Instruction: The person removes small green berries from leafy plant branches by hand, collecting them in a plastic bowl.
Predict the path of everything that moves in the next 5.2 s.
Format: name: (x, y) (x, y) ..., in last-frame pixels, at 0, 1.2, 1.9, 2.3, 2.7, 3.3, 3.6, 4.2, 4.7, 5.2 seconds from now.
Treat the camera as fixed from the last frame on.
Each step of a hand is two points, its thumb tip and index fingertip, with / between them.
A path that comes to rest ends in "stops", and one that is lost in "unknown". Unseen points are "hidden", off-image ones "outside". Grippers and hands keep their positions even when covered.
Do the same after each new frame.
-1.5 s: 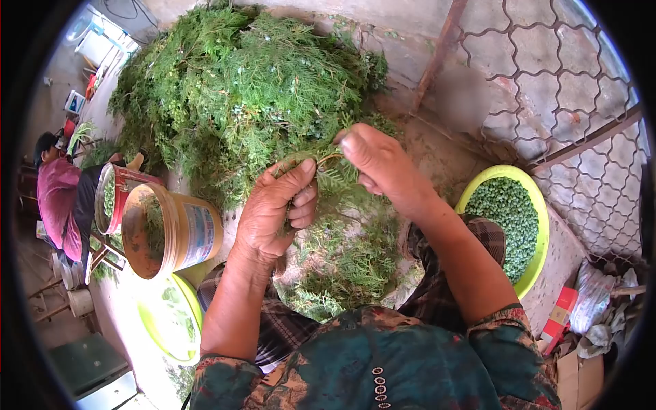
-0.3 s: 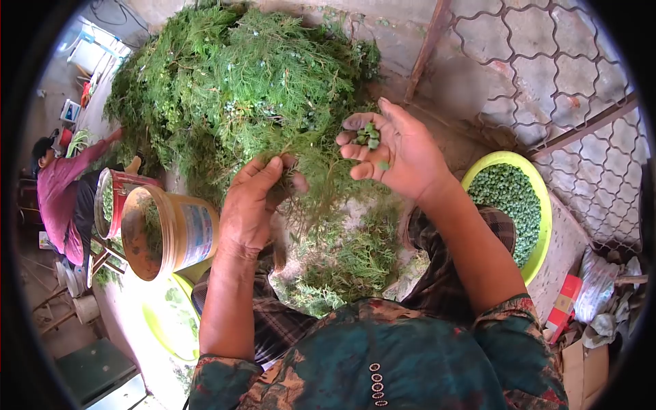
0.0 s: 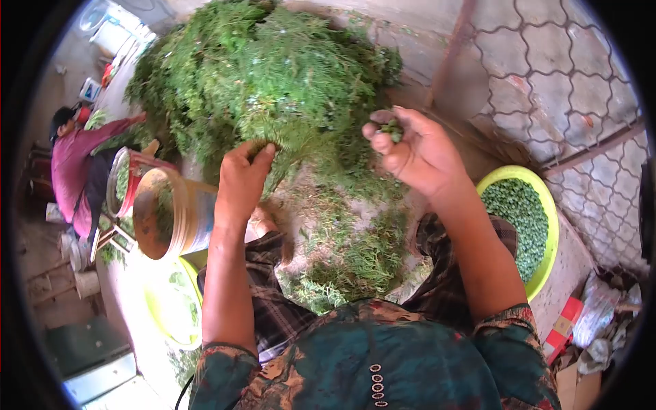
small sprig with berry cluster: hidden (398, 182) (398, 182) (398, 182) (396, 176) (377, 102) (362, 125) (341, 133) (324, 125) (326, 121)
left hand: (272, 148)/(275, 149) (267, 208)/(266, 209) (270, 210)/(270, 209) (372, 199)/(370, 199) (388, 185)/(386, 185) (376, 128)/(376, 124) (365, 146)/(364, 144) (343, 144)/(340, 144) (317, 132)/(311, 138) (311, 139)/(321, 135)
right hand: (402, 107)/(382, 119) (511, 210)/(510, 187) (390, 254)/(374, 232) (429, 264)/(410, 241) (453, 276)/(424, 234) (442, 170)/(445, 157) (386, 184)/(376, 167) (362, 170)/(359, 180) (366, 170)/(352, 169) (372, 142)/(367, 148)

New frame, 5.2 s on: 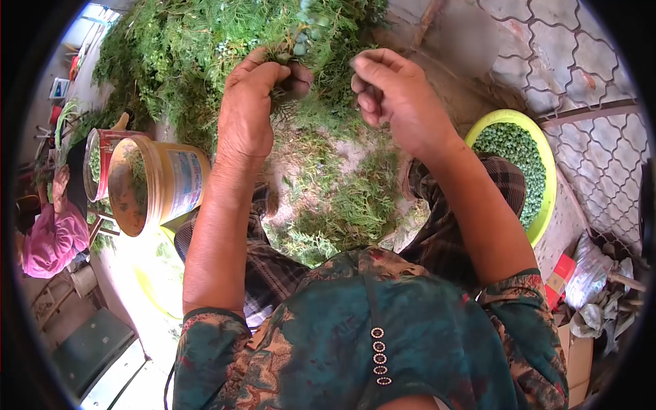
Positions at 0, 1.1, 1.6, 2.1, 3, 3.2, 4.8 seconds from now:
small sprig with berry cluster: (301, 39) (341, 86) (321, 76) (354, 117) (341, 77) (330, 81) (321, 79)
left hand: (283, 61)/(296, 57) (331, 89)/(333, 85) (283, 85)/(286, 81) (330, 126)/(333, 121) (318, 105)/(331, 84) (324, 114)/(338, 98) (296, 90)/(305, 86)
right hand: (361, 61)/(354, 70) (358, 73)/(356, 67) (550, 122)/(554, 113) (338, 170)/(336, 113) (388, 136)/(392, 129) (344, 107)/(347, 93) (337, 115)/(336, 123)

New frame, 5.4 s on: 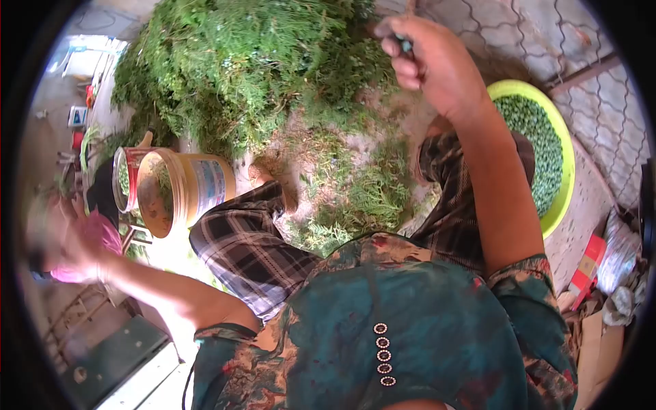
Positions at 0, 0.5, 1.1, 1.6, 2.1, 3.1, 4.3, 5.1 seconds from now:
bushy sprig with berries: hidden hidden hidden hidden (373, 62) (373, 62) (374, 46) (374, 94)
left hand: (50, 231)/(44, 207) (326, 141)/(328, 138) (336, 187)/(332, 166) (351, 151)/(350, 150) (363, 154)/(359, 150) (378, 98)/(377, 95) (373, 41)/(375, 41) (293, 78)/(296, 74)
right hand: (400, 23)/(384, 35) outside (465, 18)/(461, 25) (505, 18)/(500, 23) (533, 28)/(528, 31) (544, 14)/(539, 15) (547, 17)/(537, 13) (553, 25)/(546, 20)

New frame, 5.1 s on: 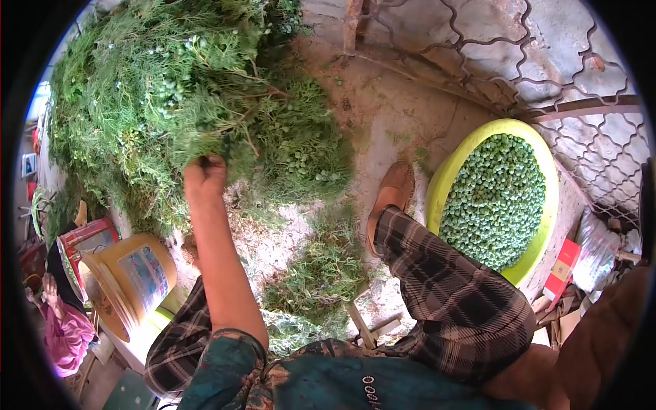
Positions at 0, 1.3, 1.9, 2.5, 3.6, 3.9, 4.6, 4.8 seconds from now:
large forked leafy branch: hidden (231, 77) (189, 72) (48, 270) (76, 313) (83, 250) (99, 345) (88, 327)
left hand: (196, 151)/(198, 145) (284, 99)/(277, 83) (189, 93)/(178, 72) unknown

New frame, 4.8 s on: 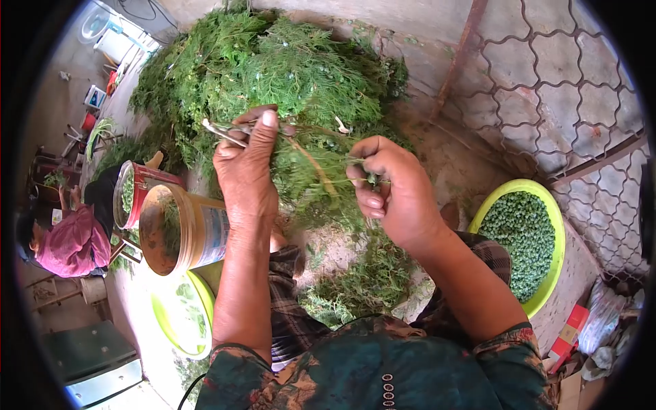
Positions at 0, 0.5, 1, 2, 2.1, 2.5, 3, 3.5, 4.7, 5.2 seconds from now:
large forked leafy branch: (311, 159) (301, 153) (316, 158) (326, 168) (326, 164) (346, 193) (350, 183) (356, 182) (293, 182) (315, 186)
handful of green berries: hidden hidden hidden (410, 192) (409, 189) (442, 159) (475, 127) hidden hidden hidden
left hand: (270, 114)/(272, 111) (261, 117)/(259, 114) (217, 109)/(254, 118) (264, 111)/(287, 130) (263, 107)/(287, 125) (356, 183)/(353, 160) (352, 177)/(348, 182) (352, 180)/(346, 180) (283, 123)/(293, 127) (249, 116)/(266, 118)
right hand: (368, 158)/(357, 154) (313, 165)/(321, 183) (403, 126)/(392, 142) (397, 167)/(399, 187) (398, 158)/(398, 176) (393, 163)/(390, 174) (480, 106)/(469, 116) (409, 144)/(404, 154) (549, 140)/(545, 130) (501, 208)/(499, 194)

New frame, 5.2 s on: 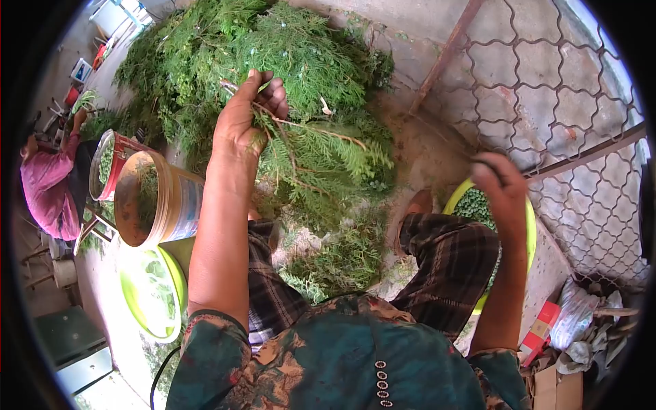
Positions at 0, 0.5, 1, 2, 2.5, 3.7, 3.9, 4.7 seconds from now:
large forked leafy branch: (302, 149) (309, 120) (292, 114) (293, 119) (309, 123) (290, 118) (300, 121) (288, 130)
left hand: (253, 72)/(268, 77) (252, 66)/(273, 77) (232, 72)/(233, 76) (217, 75)/(218, 76) (236, 76)/(238, 74) (208, 85)/(211, 83) (224, 85)/(226, 84) (207, 82)/(210, 83)
right hand: (479, 171)/(477, 161) (337, 118)/(333, 115) (352, 115)/(347, 128) (500, 118)/(479, 111) (474, 168)/(475, 151) (518, 207)/(520, 203) (506, 206)/(503, 206) (341, 182)/(341, 186)

